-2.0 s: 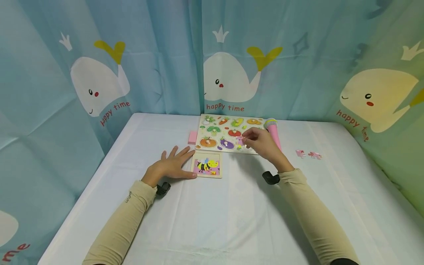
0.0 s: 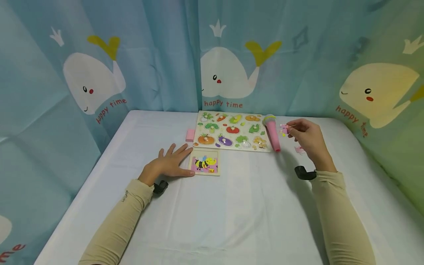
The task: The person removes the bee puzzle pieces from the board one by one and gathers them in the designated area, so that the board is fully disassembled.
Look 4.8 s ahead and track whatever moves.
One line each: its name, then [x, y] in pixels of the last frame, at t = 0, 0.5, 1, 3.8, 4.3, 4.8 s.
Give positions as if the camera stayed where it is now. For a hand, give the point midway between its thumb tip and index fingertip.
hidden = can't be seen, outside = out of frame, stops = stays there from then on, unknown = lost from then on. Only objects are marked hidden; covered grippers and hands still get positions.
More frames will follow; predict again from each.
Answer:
pink jigsaw piece with yellow patch: [285, 130] [299, 128] [311, 130] hidden [327, 153] [327, 153]
right hand: [296, 126] [310, 125] [321, 126] unknown

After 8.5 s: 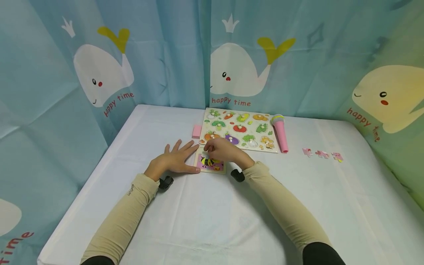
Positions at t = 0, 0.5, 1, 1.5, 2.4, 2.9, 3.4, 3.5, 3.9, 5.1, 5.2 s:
pink jigsaw piece with striped bee tail: [203, 160] [203, 160] [203, 160] [204, 159] [204, 158] [204, 158] [210, 155] [211, 154] [222, 153] [255, 149] [258, 149]
right hand: [215, 153] [212, 156] [212, 154] [212, 154] [212, 154] [212, 154] [220, 150] [222, 149] [232, 148] [264, 146] [267, 145]

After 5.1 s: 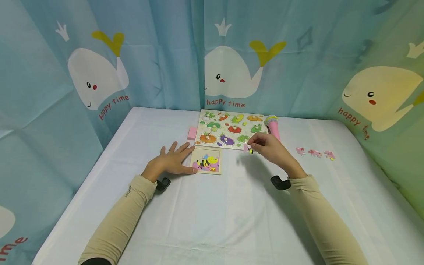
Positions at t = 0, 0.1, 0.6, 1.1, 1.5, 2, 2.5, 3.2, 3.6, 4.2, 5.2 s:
pink jigsaw piece with striped bee tail: [249, 149] [252, 149] [266, 147] [288, 141] [303, 142] [307, 146] [306, 151] [305, 161] stops
right hand: [258, 145] [261, 145] [276, 142] [297, 137] [312, 137] [317, 140] [315, 145] [315, 156] [316, 156] [315, 152] [279, 142]

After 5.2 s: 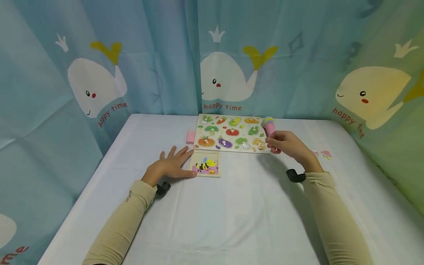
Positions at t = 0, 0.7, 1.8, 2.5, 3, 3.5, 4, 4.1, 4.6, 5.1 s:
jigsaw piece with blue wings and bee stripes: [205, 163] [205, 163] [205, 163] [205, 163] [205, 163] [204, 163] [204, 161] [204, 162] [207, 159] [213, 156]
right hand: [275, 142] [243, 148] [215, 157] [211, 160] [211, 157] [212, 155] [213, 156] [213, 156] [215, 153] [222, 150]

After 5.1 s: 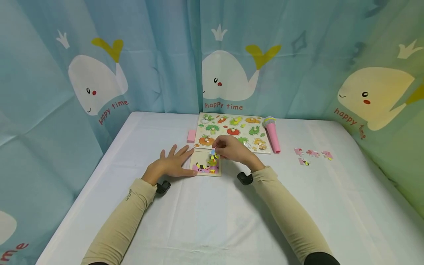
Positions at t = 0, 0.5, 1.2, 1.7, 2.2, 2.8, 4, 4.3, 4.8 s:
jigsaw piece with blue wings and bee stripes: [213, 155] [223, 152] [233, 151] [240, 150] [253, 147] [268, 145] [301, 148] [309, 151] [317, 157]
right hand: [223, 150] [231, 147] [242, 146] [248, 145] [262, 142] [276, 141] [309, 141] [317, 143] [325, 151]

